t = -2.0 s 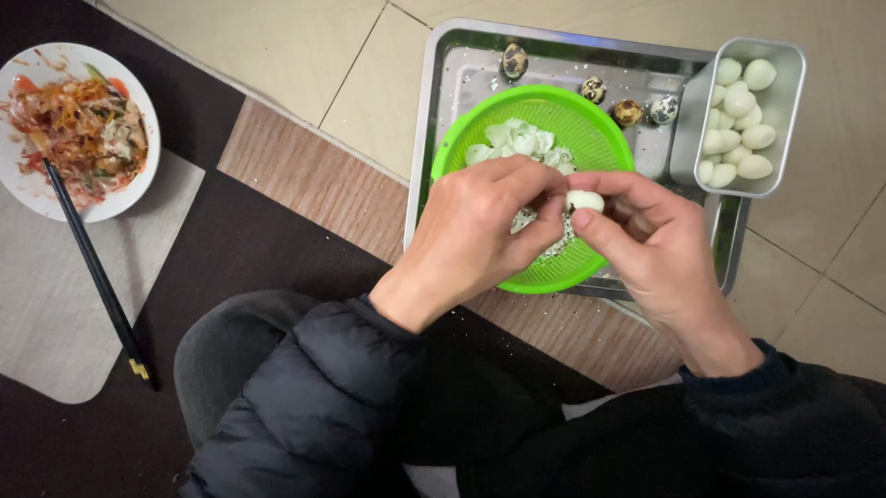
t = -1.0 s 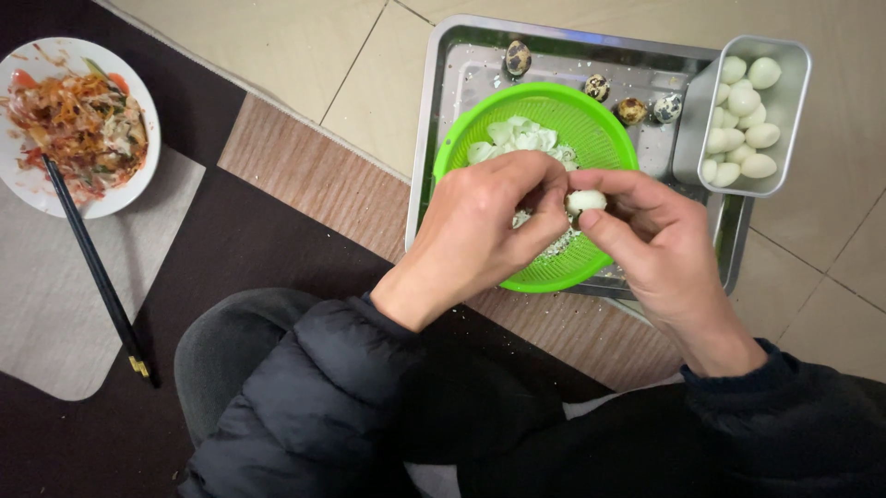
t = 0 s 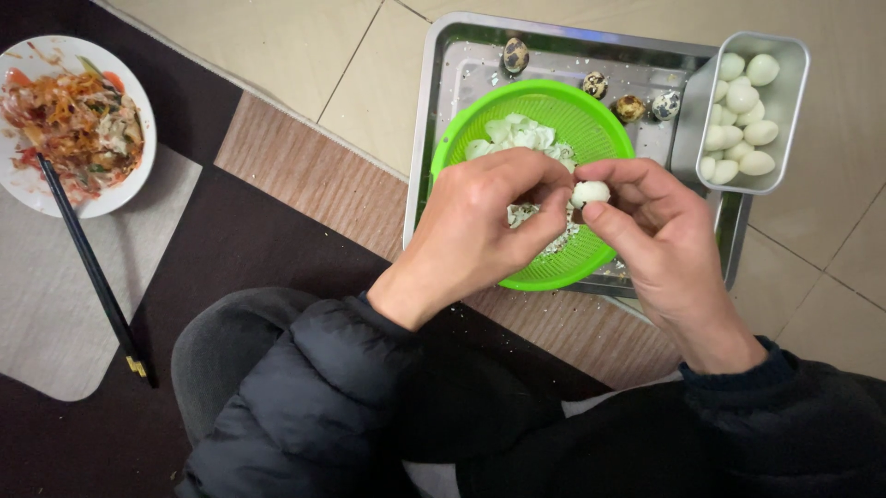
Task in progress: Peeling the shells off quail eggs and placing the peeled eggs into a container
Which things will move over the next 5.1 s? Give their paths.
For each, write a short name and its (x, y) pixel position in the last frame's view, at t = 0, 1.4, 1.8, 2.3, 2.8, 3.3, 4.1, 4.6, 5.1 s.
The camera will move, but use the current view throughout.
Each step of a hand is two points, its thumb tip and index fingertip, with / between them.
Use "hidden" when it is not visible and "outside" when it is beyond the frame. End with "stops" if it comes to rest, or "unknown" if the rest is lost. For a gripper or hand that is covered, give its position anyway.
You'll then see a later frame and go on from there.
left hand: (557, 204)/(562, 195) (558, 192)/(557, 192) (559, 205)/(568, 184) (559, 203)/(566, 186) (554, 196)/(551, 191) (553, 207)/(557, 195) (556, 211)/(561, 197) (558, 185)/(548, 184) (560, 195)/(563, 186)
right hand: (587, 217)/(582, 176) (593, 208)/(582, 169) (585, 212)/(579, 166) (592, 207)/(580, 164) (592, 210)/(574, 166) (584, 209)/(572, 162) (593, 211)/(572, 156) (613, 185)/(603, 164) (584, 210)/(578, 160)

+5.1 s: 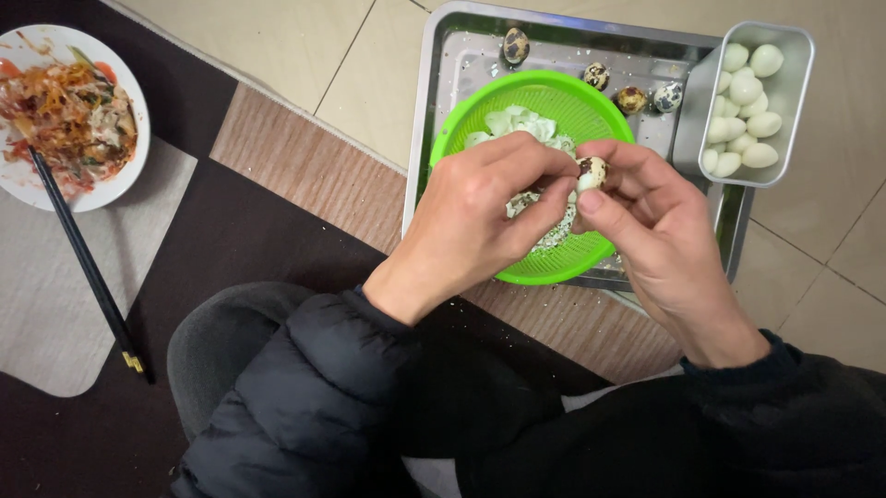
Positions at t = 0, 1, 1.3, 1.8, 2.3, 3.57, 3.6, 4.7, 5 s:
partly peeled quail egg: (591, 176) (587, 177) (580, 184) stops
left hand: (562, 190)/(565, 181) (557, 187)/(560, 178) (551, 195)/(547, 190) (560, 193)/(564, 172) (552, 185)/(564, 166) (550, 194)/(549, 190) (550, 193)/(550, 188) (553, 191)/(570, 166) (552, 194)/(554, 186)
right hand: (585, 205)/(580, 154) (578, 210)/(577, 151) (572, 215)/(569, 157) (577, 212)/(570, 157) (578, 216)/(567, 165) (574, 218)/(569, 160) (573, 218)/(569, 161) (594, 211)/(571, 168) (588, 212)/(567, 167)

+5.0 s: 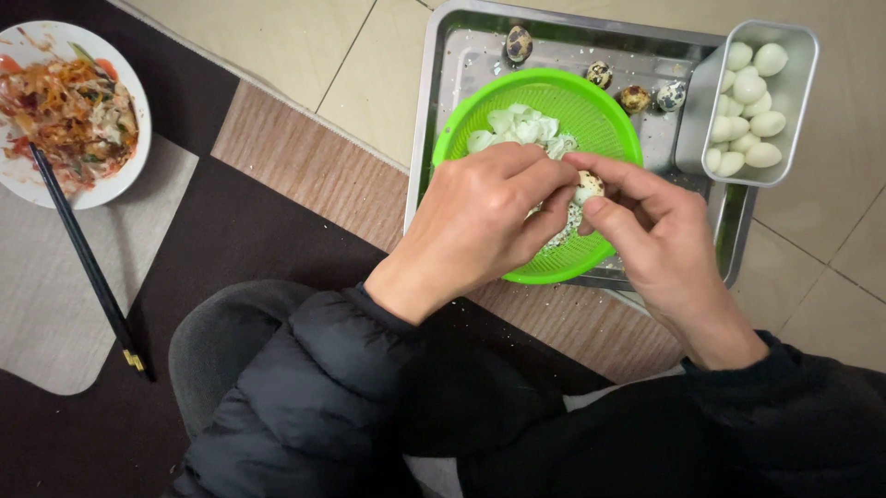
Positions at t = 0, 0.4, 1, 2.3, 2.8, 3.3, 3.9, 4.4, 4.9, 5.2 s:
left hand: (558, 193)/(559, 184) (552, 189)/(563, 176) (564, 191)/(578, 172) (557, 188)/(554, 181) (566, 189)/(573, 165) (562, 200)/(565, 184) (563, 191)/(564, 177) (558, 191)/(563, 174) (556, 190)/(555, 182) (550, 186)/(550, 178)

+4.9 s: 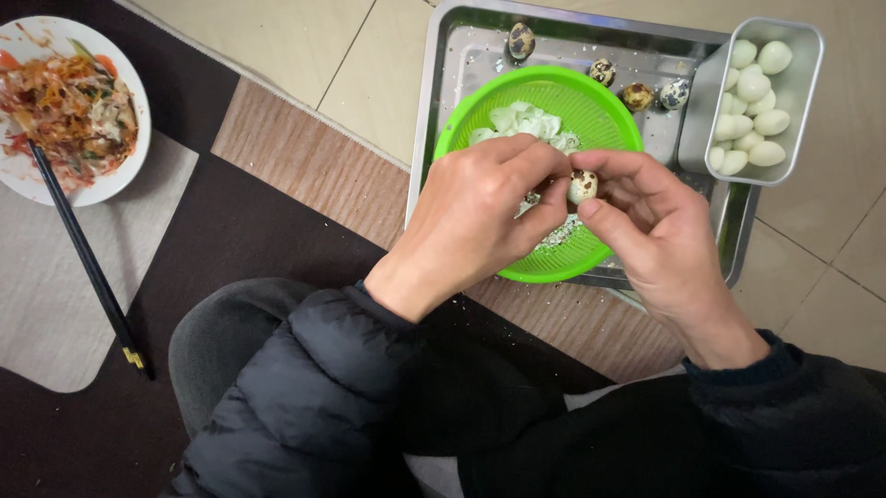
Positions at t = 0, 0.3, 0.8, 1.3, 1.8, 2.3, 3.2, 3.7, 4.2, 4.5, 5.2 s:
left hand: (556, 187)/(554, 179) (550, 183)/(550, 175) (553, 184)/(547, 182) (560, 185)/(560, 174) (551, 185)/(551, 175) (557, 189)/(559, 175) (561, 199)/(563, 186) (560, 200)/(562, 186) (564, 216)/(579, 187) (568, 217)/(595, 178) (566, 216)/(583, 190)
right hand: (585, 214)/(576, 164) (587, 214)/(575, 165) (585, 213)/(575, 161) (589, 211)/(581, 158) (582, 216)/(573, 166) (596, 205)/(584, 152) (598, 205)/(582, 152) (606, 201)/(584, 152) (612, 186)/(579, 165) stops

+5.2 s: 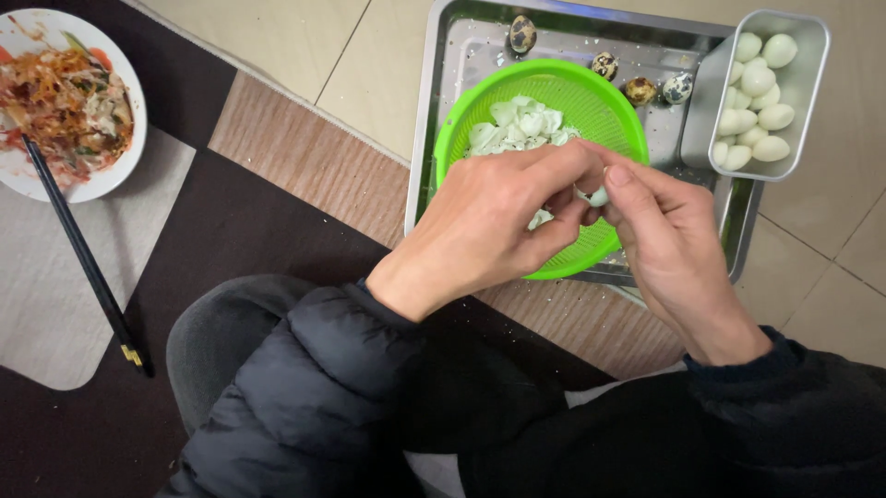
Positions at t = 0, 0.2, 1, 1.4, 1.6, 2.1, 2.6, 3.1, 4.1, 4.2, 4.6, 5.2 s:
left hand: (568, 213)/(587, 186) (570, 212)/(582, 193) (575, 207)/(604, 167) (571, 213)/(571, 210) (574, 210)/(606, 163) (574, 209)/(591, 183) (571, 206)/(606, 158) (571, 207)/(588, 191) (567, 209)/(583, 192) (563, 210)/(563, 208) (570, 210)/(564, 206) (566, 208)/(590, 181)

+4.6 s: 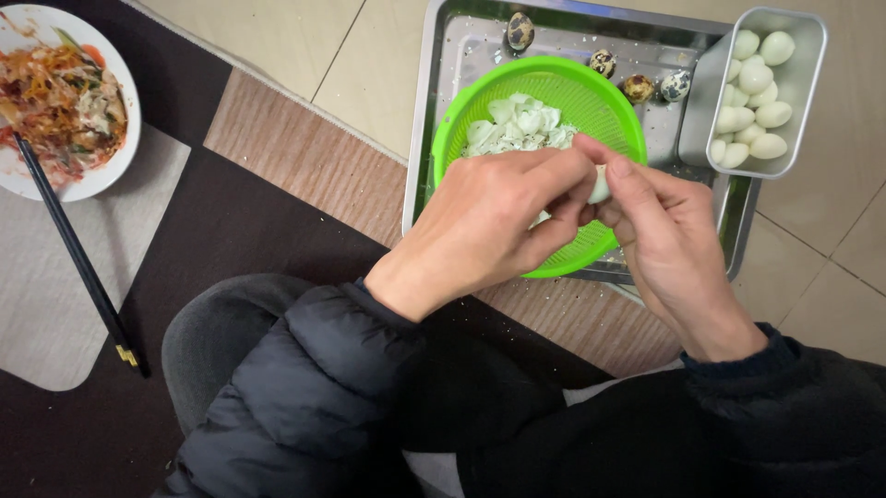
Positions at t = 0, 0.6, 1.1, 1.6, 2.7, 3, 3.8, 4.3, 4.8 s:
left hand: (568, 208)/(562, 203) (565, 205)/(589, 178) (570, 204)/(575, 190) (567, 194)/(565, 183) (553, 203)/(565, 183) (561, 178)/(550, 176) (571, 195)/(579, 165) (563, 185)/(570, 173) (560, 184)/(549, 183)
right hand: (617, 172)/(579, 152) (620, 169)/(581, 151) (617, 170)/(580, 156) (613, 173)/(579, 154) (589, 184)/(574, 161) (611, 169)/(572, 151) (610, 176)/(610, 158) (608, 172)/(582, 143) (592, 182)/(584, 149)

